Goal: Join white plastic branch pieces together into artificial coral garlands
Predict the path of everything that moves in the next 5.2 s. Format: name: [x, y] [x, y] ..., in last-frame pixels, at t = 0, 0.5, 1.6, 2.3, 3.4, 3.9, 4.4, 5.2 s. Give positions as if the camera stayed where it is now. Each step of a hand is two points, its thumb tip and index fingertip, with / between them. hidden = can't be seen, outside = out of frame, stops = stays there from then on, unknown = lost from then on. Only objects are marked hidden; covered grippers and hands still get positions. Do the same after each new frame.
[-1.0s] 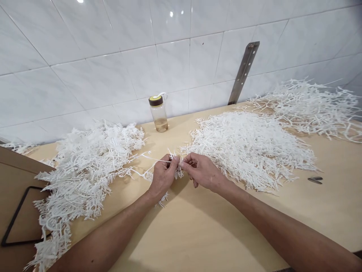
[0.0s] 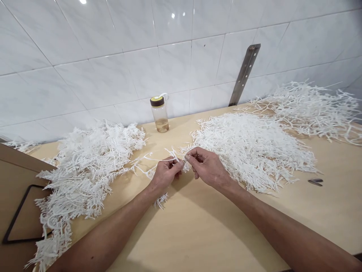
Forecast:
left hand: [186, 162]/[181, 170] [185, 160]/[182, 166] [190, 166]/[184, 172] [179, 162]/[185, 157] [187, 163]/[183, 160] [188, 163]/[186, 162] [190, 162]/[186, 160] [187, 165]/[184, 161]
right hand: [187, 157]/[187, 160] [190, 158]/[189, 154] [191, 157]/[191, 160] [193, 155]/[193, 158] [195, 154]/[193, 154] [189, 159]/[184, 161] [187, 158]/[185, 160] [188, 164]/[188, 166]

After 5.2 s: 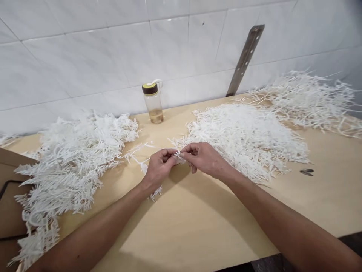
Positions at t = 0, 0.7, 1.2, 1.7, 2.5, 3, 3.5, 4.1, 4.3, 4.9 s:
white plastic branch with fronds: [173, 153] [170, 153] [171, 152] [171, 152] [172, 153] [167, 149] [169, 152] [170, 148] [170, 149] [164, 148]
left hand: [181, 157]/[179, 153] [179, 162]/[182, 156] [176, 159]/[179, 157] [177, 158]/[180, 157] [179, 157]/[180, 159] [176, 156]/[179, 157] [175, 159]/[178, 162] [180, 157]/[180, 154] [181, 158]/[180, 155] [174, 145]/[176, 157]
right hand: [182, 156]/[182, 158] [187, 154]/[187, 157] [185, 153]/[186, 157] [183, 155]/[183, 158] [187, 157]/[188, 159] [181, 154]/[182, 158] [192, 147]/[191, 152] [185, 153]/[183, 155] [185, 154]/[183, 157] [185, 150]/[183, 153]

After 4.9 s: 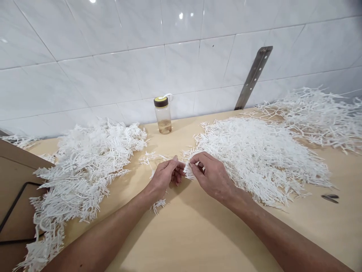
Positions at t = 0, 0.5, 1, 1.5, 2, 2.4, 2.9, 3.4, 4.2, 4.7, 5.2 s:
white plastic branch with fronds: [173, 160] [171, 163] [170, 161] [169, 162] [167, 164] [169, 164] [172, 163] [174, 163] [174, 162] [173, 167] [177, 172]
left hand: [182, 158]/[184, 170] [186, 163]/[178, 173] [183, 162]/[175, 172] [186, 165]/[177, 174] [184, 165]/[178, 175] [184, 165]/[178, 176] [190, 173]/[184, 173] [192, 172]/[186, 173] [191, 174]/[185, 171] [195, 182]/[190, 182] [202, 187]/[193, 187]
right hand: [194, 164]/[191, 166] [191, 166]/[187, 168] [190, 171]/[189, 172] [186, 171]/[186, 172] [184, 175]/[188, 180] [186, 174]/[190, 178] [189, 171]/[191, 174] [192, 168]/[191, 170] [192, 171]/[193, 174] [193, 174]/[195, 179] [201, 161]/[200, 168]

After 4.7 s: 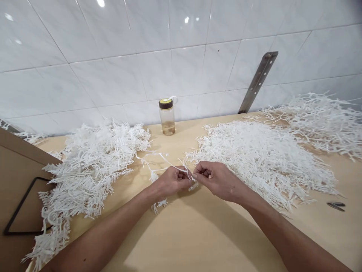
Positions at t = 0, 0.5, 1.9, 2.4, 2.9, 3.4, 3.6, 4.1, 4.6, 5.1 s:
white plastic branch with fronds: [176, 168] [181, 173] [171, 166] [170, 165] [170, 164] [169, 165] [168, 165] [171, 167] stops
left hand: [198, 183]/[193, 183] [205, 188]/[196, 188] [193, 168]/[179, 178] [190, 164]/[181, 174] [187, 161]/[185, 175] [187, 162]/[185, 174] [188, 163]/[188, 175] [192, 168]/[188, 176] [192, 167]/[187, 173] [192, 167]/[187, 173]
right hand: [196, 175]/[198, 180] [204, 163]/[203, 169] [195, 176]/[197, 182] [186, 208]/[187, 215] [210, 158]/[209, 157] [190, 174]/[188, 176] [190, 174]/[189, 177] [189, 179]/[191, 185] [189, 175]/[196, 184] [188, 178]/[194, 186]

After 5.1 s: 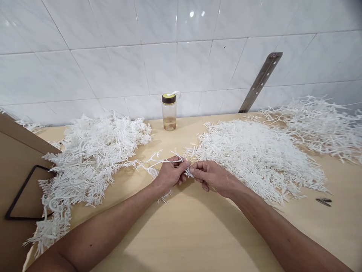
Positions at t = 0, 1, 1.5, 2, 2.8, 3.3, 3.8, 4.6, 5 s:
left hand: [193, 161]/[188, 166] [187, 156]/[182, 164] [187, 155]/[183, 164] [189, 157]/[183, 161] [188, 161]/[184, 166] [184, 155]/[180, 160] [186, 154]/[183, 162] [189, 157]/[184, 166] [188, 160]/[184, 165]
right hand: [189, 171]/[195, 179] [191, 190]/[192, 195] [196, 161]/[195, 161] [190, 167]/[189, 170] [193, 170]/[192, 175] [183, 184]/[183, 188] [217, 146]/[215, 141] [190, 163]/[192, 165] [195, 157]/[194, 157]

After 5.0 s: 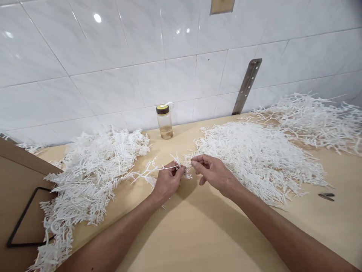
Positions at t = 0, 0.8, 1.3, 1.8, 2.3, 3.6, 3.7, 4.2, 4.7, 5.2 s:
left hand: [185, 167]/[183, 173] [188, 170]/[182, 179] [190, 172]/[186, 182] [185, 169]/[182, 178] [186, 169]/[184, 179] [186, 169]/[182, 179] [186, 169]/[184, 178] [185, 167]/[183, 177] [186, 167]/[181, 180] [187, 169]/[181, 180]
right hand: [192, 164]/[192, 164] [191, 168]/[192, 172] [214, 150]/[211, 152] [189, 171]/[191, 177] [195, 169]/[193, 175] [188, 172]/[189, 177] [189, 173]/[190, 178] [187, 177]/[191, 181] [190, 173]/[192, 178] [191, 172]/[190, 176]

